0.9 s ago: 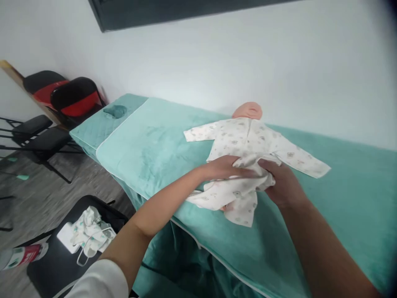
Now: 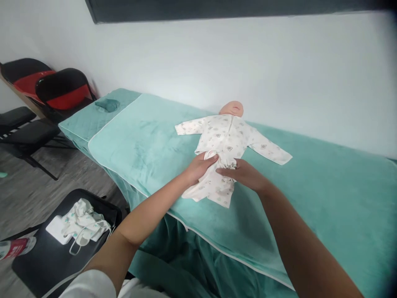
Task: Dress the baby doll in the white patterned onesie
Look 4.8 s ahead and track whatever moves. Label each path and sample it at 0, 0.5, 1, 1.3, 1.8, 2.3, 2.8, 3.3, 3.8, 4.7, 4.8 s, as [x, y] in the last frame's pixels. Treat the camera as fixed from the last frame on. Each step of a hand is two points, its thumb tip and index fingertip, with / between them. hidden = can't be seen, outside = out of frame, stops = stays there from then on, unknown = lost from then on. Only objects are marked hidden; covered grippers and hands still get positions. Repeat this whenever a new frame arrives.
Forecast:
white patterned baby pants: [215, 180] [215, 194] [208, 189] [210, 184] [211, 175] [210, 176] [213, 173] [209, 174] [211, 175] [213, 178] [213, 178]
left hand: [222, 154]/[222, 157] [203, 183]/[203, 182] [194, 174]/[193, 180] [198, 163]/[197, 170] [210, 140]/[203, 148] [203, 171]/[197, 175] [207, 152]/[201, 155] [198, 171]/[196, 177] [194, 158]/[194, 157] [181, 135]/[179, 134] [192, 141]/[191, 140]
right hand: [218, 169]/[215, 164] [211, 174]/[212, 173] [211, 171]/[210, 172] [213, 166]/[211, 167] [212, 164]/[212, 157] [215, 164]/[215, 167] [221, 161]/[223, 165] [219, 165]/[220, 164] [231, 168]/[227, 164] [287, 162]/[291, 167] [271, 163]/[276, 165]

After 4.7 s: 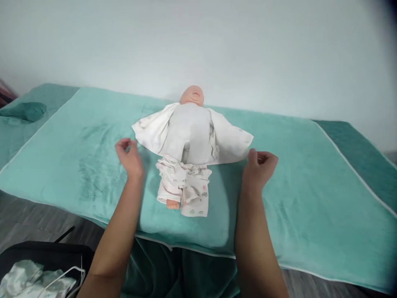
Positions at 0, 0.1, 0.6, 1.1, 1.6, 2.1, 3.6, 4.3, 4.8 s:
white patterned baby pants: [184, 186] [184, 186] [183, 185] [184, 182] [187, 165] [187, 168] [181, 166] [180, 169] [182, 162]
left hand: [137, 142]/[134, 141] [152, 148]/[151, 145] [164, 166]/[164, 165] [165, 155]/[163, 156] [170, 126]/[167, 129] [171, 137]/[172, 137] [169, 127]/[165, 126] [174, 131]/[169, 131] [172, 110]/[170, 111]
right hand: [250, 150]/[254, 154] [237, 154]/[241, 155] [202, 174]/[205, 175] [205, 168]/[206, 170] [210, 127]/[214, 133] [205, 140]/[205, 140] [204, 132]/[206, 132] [203, 129]/[200, 130] [205, 113]/[205, 120]

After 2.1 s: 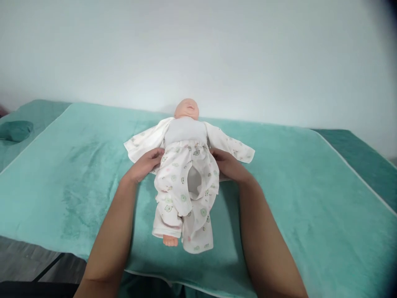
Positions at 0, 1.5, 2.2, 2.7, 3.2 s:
white patterned baby pants: [185, 192] [179, 189] [178, 194] [180, 184] [179, 181]
left hand: [166, 158]/[168, 157] [164, 147]/[160, 145] [169, 152]/[164, 151] [167, 127]/[164, 129] [168, 124]/[166, 125]
right hand: [204, 161]/[203, 160] [202, 151]/[204, 150] [201, 149]/[198, 149] [202, 131]/[202, 137] [197, 126]/[200, 131]

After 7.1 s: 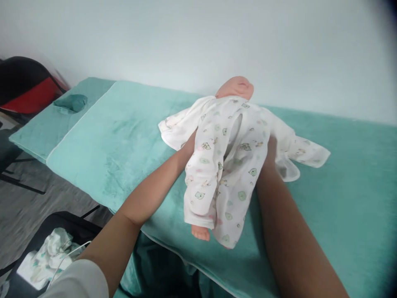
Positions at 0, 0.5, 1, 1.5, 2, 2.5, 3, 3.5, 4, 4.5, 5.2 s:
white patterned baby pants: [222, 165] [221, 164] [217, 169] [221, 169] [219, 174] [220, 179] [217, 169] [228, 168] [226, 177] [234, 199] [234, 199]
white patterned baby top: [234, 130] [234, 130] [234, 130] [234, 130] [234, 130] [234, 130] [234, 130] [234, 130] [234, 130] [234, 130] [227, 143]
baby doll: [227, 137] [227, 135] [225, 152] [225, 152] [225, 152] [225, 152] [225, 152] [232, 147] [227, 150] [225, 155] [225, 155]

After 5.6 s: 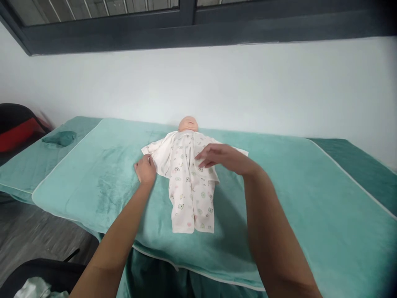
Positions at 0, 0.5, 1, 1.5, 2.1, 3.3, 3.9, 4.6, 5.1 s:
left hand: [150, 158]/[150, 155] [157, 154]/[160, 151] [191, 146]/[194, 147] [188, 132]/[187, 134] [191, 128]/[190, 131] [188, 133]/[191, 132] [188, 141]/[189, 142] stops
right hand: [200, 153]/[201, 157] [191, 135]/[196, 139] [197, 133]/[198, 137] [195, 130]/[194, 133] [195, 131]/[195, 133] [196, 133]/[197, 134] [191, 142]/[193, 145] [194, 139]/[193, 141] [194, 139]/[192, 142]

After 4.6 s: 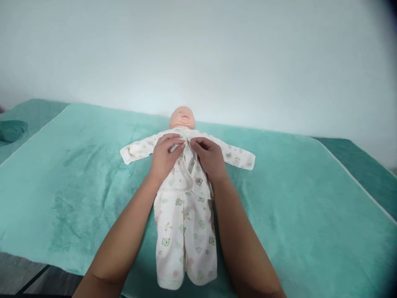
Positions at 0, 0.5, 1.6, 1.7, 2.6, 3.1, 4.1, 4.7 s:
left hand: [183, 145]/[186, 143] [183, 146]/[183, 146] [185, 146]/[188, 148] [185, 146]/[188, 148] [184, 155]/[185, 157] [188, 158]/[188, 160] [188, 157]/[189, 161] [190, 156]/[185, 161]
right hand: [191, 142]/[189, 144] [191, 142]/[188, 145] [189, 152]/[187, 142] [188, 152]/[187, 142] [190, 167]/[204, 170] [194, 158]/[201, 166] [194, 156]/[197, 161] [188, 154]/[192, 161]

